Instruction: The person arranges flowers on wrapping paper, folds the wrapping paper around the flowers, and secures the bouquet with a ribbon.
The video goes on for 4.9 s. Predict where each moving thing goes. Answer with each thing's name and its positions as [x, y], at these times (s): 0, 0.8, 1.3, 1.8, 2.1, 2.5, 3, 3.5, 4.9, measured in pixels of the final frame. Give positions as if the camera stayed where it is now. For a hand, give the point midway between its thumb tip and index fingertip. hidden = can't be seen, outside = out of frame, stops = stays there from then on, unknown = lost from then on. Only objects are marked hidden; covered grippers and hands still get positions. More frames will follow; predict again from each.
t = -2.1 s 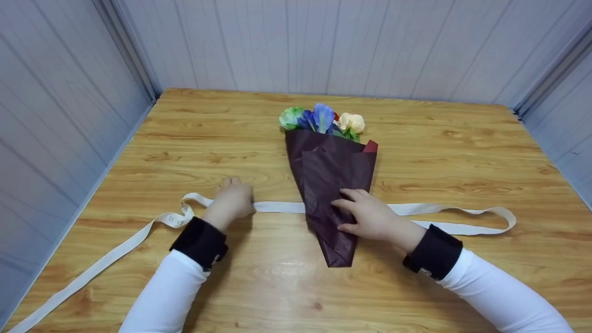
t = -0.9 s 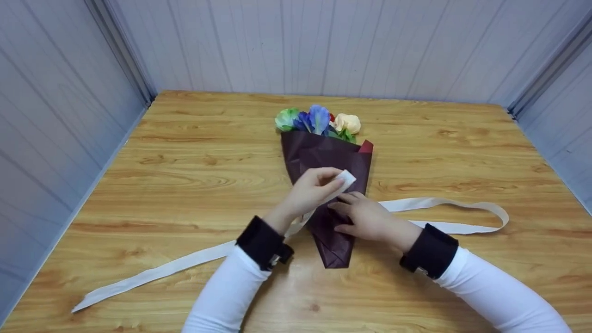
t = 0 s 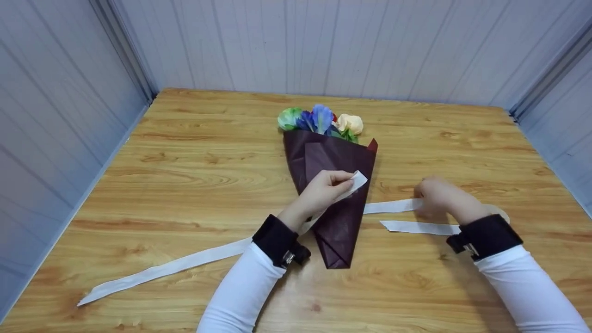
white ribbon: [319, 214] [323, 212] [342, 202] [353, 196] [354, 187] [355, 187] [348, 193] [349, 198] [353, 193]
left hand: [354, 180] [358, 181] [355, 192] [357, 184] [353, 182] [351, 183] [339, 181] [338, 209] [328, 196]

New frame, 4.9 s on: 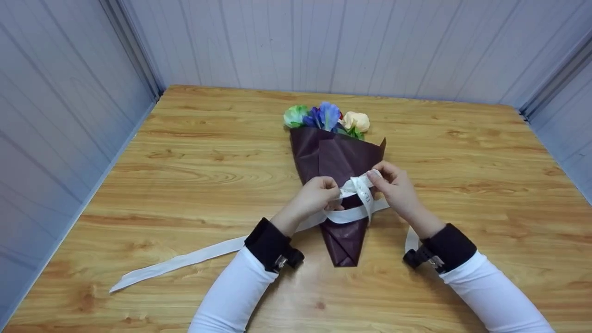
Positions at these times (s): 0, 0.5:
white ribbon: [359, 191] [357, 203]

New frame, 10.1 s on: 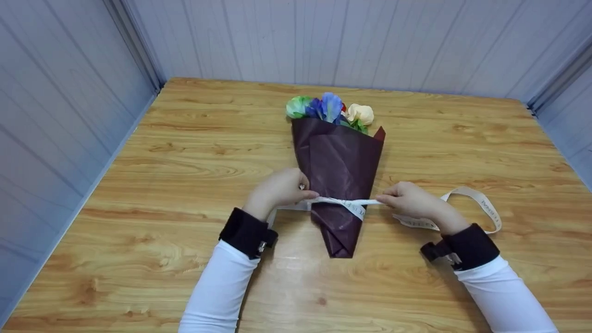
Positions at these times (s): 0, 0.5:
left hand: [307, 197] [287, 199]
right hand: [382, 203] [400, 199]

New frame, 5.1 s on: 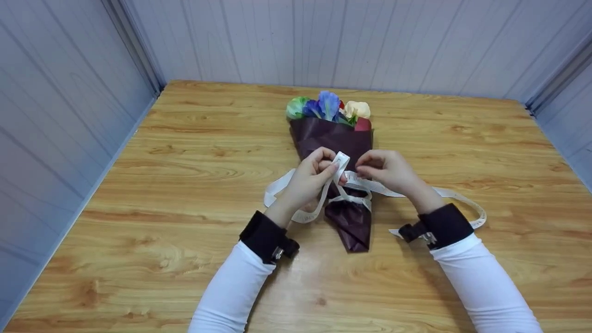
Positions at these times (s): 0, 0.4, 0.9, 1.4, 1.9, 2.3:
left hand: [336, 163] [341, 170] [352, 167] [337, 156] [300, 125] [283, 109]

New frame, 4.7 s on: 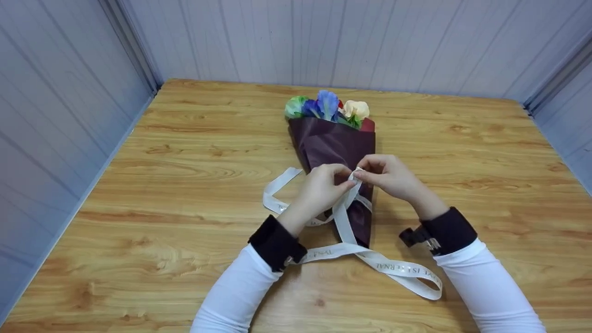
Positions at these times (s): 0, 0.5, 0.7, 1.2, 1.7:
white ribbon: [341, 208] [340, 208] [339, 209] [351, 215] [355, 209]
right hand: [353, 174] [352, 184] [340, 198] [344, 205] [352, 195]

